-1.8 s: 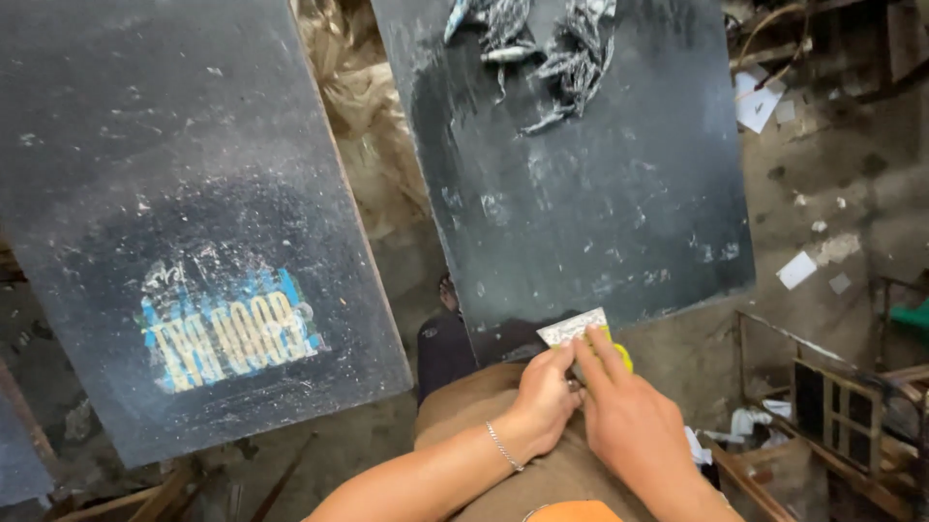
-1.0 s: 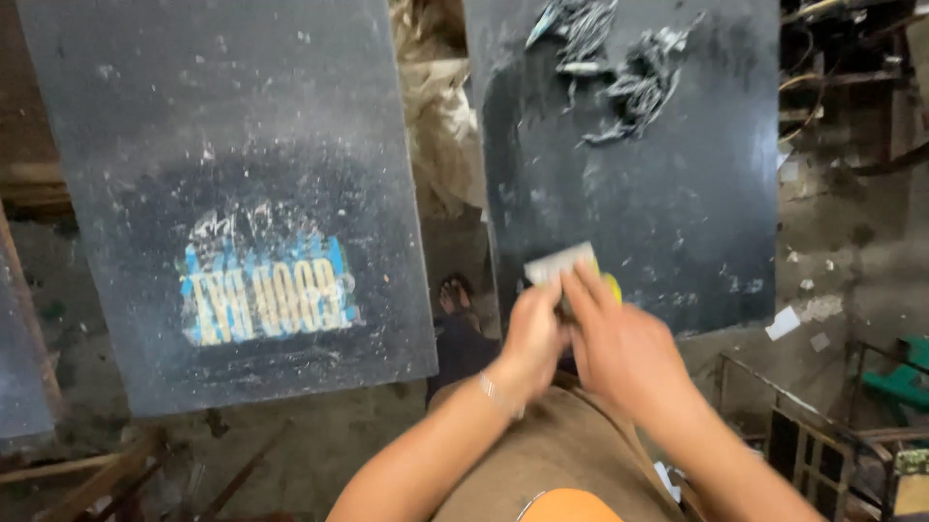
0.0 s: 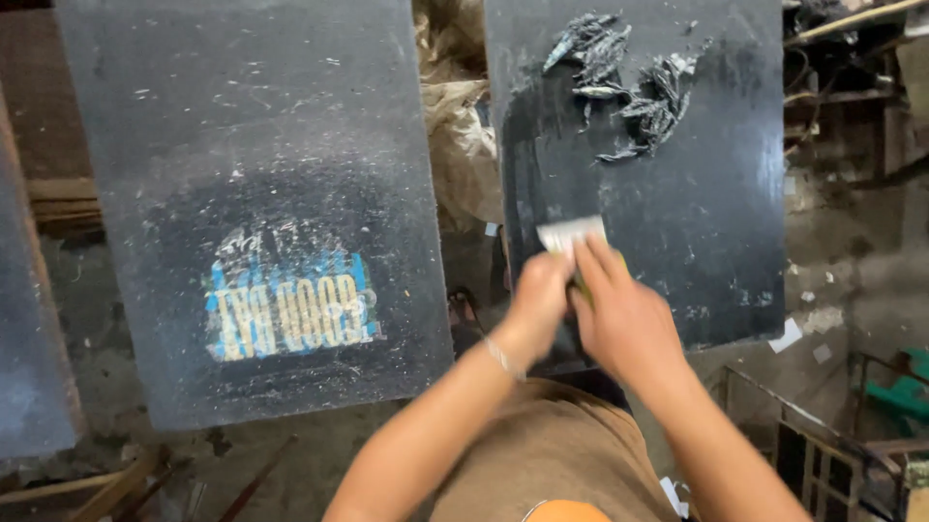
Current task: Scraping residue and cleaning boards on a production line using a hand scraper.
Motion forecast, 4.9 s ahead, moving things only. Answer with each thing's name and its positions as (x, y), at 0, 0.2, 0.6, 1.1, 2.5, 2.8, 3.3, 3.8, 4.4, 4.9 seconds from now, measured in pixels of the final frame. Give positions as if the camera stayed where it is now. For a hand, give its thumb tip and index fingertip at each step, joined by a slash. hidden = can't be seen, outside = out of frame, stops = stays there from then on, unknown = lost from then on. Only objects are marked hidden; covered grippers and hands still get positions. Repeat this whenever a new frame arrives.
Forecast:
yellow-handled metal scraper: (579, 246) (606, 329) (595, 181) (628, 176) (595, 235) (685, 180) (653, 97) (699, 116) (644, 59) (672, 81)
clump of dark gray residue shavings: (624, 87) (624, 87) (624, 87) (624, 87) (624, 87) (624, 87) (633, 68) (634, 81) (603, 67) (606, 79)
left hand: (570, 260)/(585, 269) (592, 334)/(608, 347) (591, 182)/(605, 189) (612, 183)/(623, 194) (573, 233)/(593, 244) (634, 195)/(626, 230) (622, 32)/(604, 5) (619, 92)/(635, 43) (616, 43)/(605, 11) (652, 66)/(634, 33)
right hand: (575, 300)/(576, 249) (607, 377)/(604, 326) (615, 210)/(605, 185) (631, 215)/(629, 193) (597, 267)/(588, 237) (685, 233)/(689, 178) (656, 136)/(650, 101) (722, 153)/(716, 103) (676, 86)/(657, 56) (680, 130)/(675, 76)

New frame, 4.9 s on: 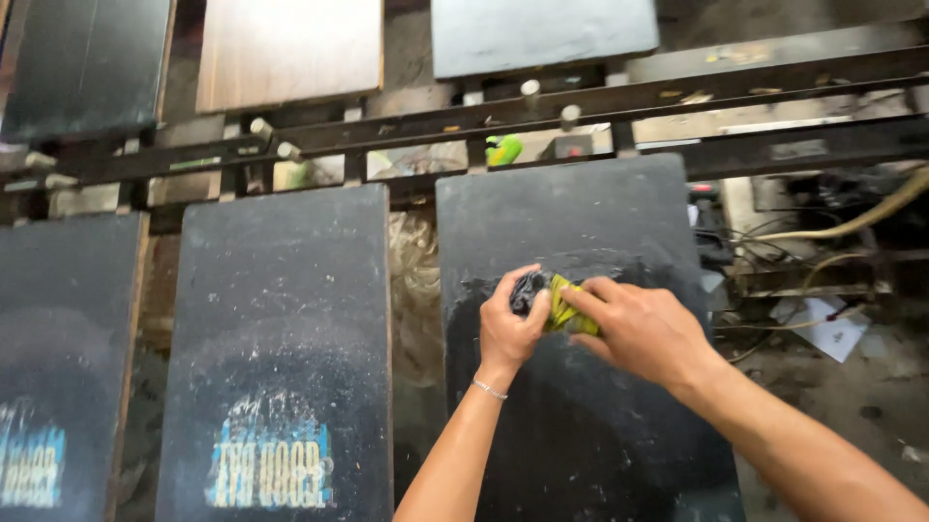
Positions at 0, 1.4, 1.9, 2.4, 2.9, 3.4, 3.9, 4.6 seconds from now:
yellow-handled metal scraper: (568, 304) outside outside outside (763, 430) (607, 265) (628, 332) (590, 272)
clump of dark gray residue shavings: (528, 291) outside hidden hidden hidden hidden hidden hidden
left hand: (549, 293)/(537, 266) outside outside outside (613, 409)/(603, 385) (494, 475)/(456, 444) (495, 476)/(456, 444) (489, 483)/(452, 448)
right hand: (579, 344)/(569, 301) outside unknown

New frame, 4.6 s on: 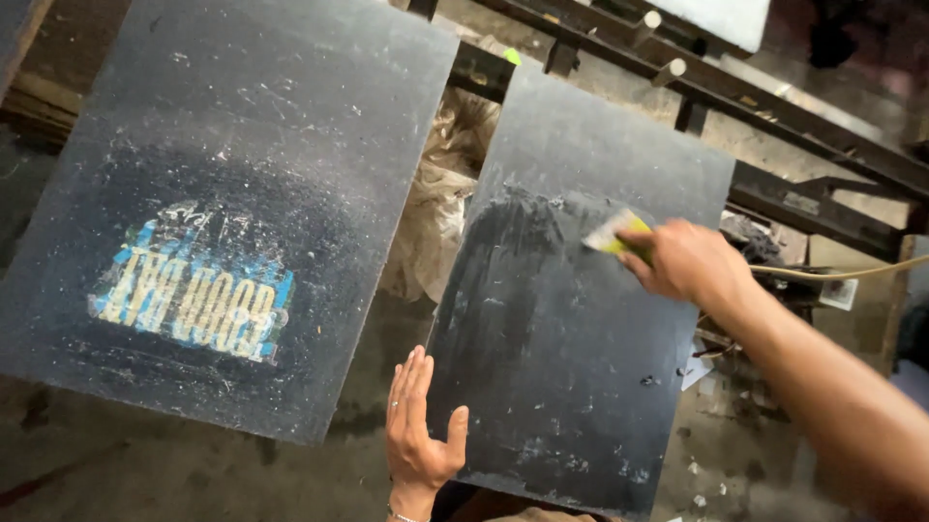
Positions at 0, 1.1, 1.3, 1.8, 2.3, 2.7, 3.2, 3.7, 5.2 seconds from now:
yellow-handled metal scraper: (621, 236) (675, 376) (661, 287) (653, 291) (686, 266) (709, 280) (522, 208) (570, 263) (626, 515)
left hand: (462, 403)/(429, 358) (463, 408)/(439, 363) (475, 385)/(449, 347) (653, 252)/(648, 246) (607, 265)/(607, 287) (556, 317)/(573, 317) (438, 373)/(455, 377) (534, 251)/(529, 272) (331, 478)/(347, 485)
right hand: (620, 253)/(615, 233) (666, 400)/(671, 365) (660, 316)/(656, 279) (650, 327)/(643, 289) (674, 304)/(680, 259) (709, 303)/(699, 272) (532, 235)/(514, 203) (576, 297)/(554, 260) outside/(611, 504)

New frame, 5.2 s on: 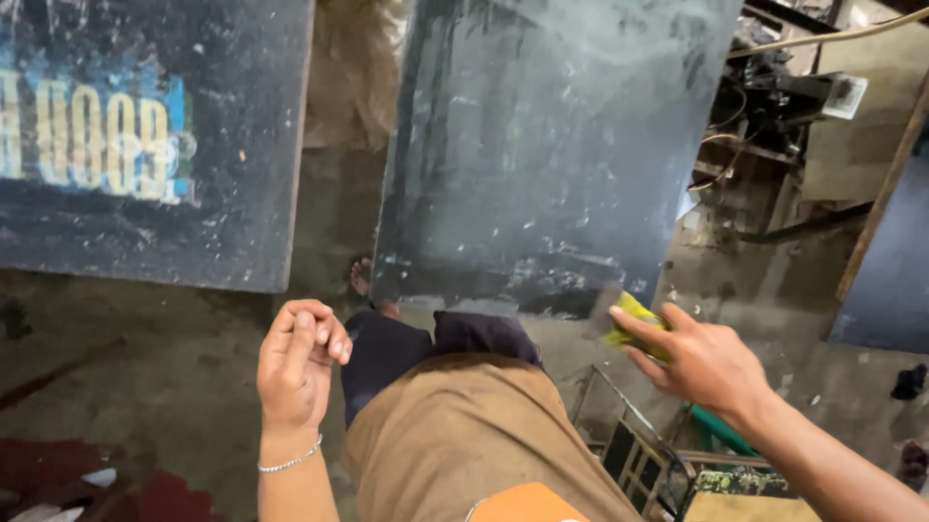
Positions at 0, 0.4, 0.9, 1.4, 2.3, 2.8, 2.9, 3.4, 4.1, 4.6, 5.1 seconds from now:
yellow-handled metal scraper: (626, 319) (567, 312) (465, 294) (404, 290) (420, 294) (464, 298) (404, 272) (405, 354) (572, 257) (584, 23) (615, 298)
left hand: (308, 313)/(329, 319) (301, 313)/(324, 312) (362, 257)/(379, 264) (373, 232)/(390, 247) (362, 283)/(372, 304) (333, 315)/(353, 329) (327, 297)/(347, 317) (382, 308)/(385, 327) (384, 350)/(406, 346) (368, 328)/(389, 316) (359, 311)/(382, 320)
right hand: (627, 352)/(611, 312) (564, 350)/(550, 313) (477, 336)/(462, 295) (414, 328)/(403, 283) (422, 328)/(415, 285) (456, 330)/(460, 295) (402, 305)/(402, 265) (401, 390)/(397, 346) (565, 279)/(574, 252) (575, 50)/(587, 20) (604, 323)/(617, 285)

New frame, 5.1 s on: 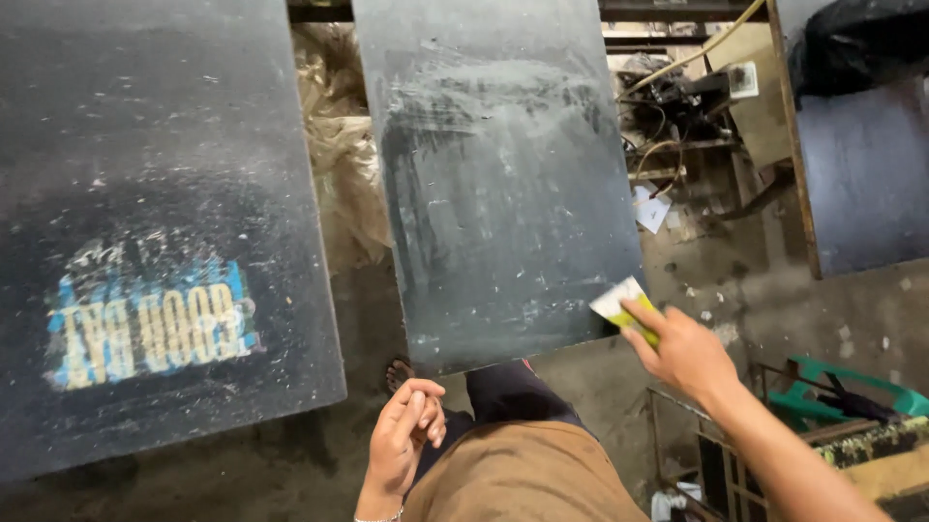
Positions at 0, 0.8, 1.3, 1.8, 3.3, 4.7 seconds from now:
yellow-handled metal scraper: (626, 307) (456, 131) (460, 239) (393, 80) (362, 353) (468, 467)
left hand: (421, 392)/(441, 394) (385, 349)/(401, 338) (327, 325)/(355, 318) (233, 357)/(273, 349) (314, 396)/(333, 407) (450, 420)/(447, 428)
right hand: (626, 331)/(622, 297) (475, 157)/(451, 129) (462, 266)/(459, 232) (428, 94)/(408, 89) (390, 379)/(349, 345) (460, 494)/(470, 447)

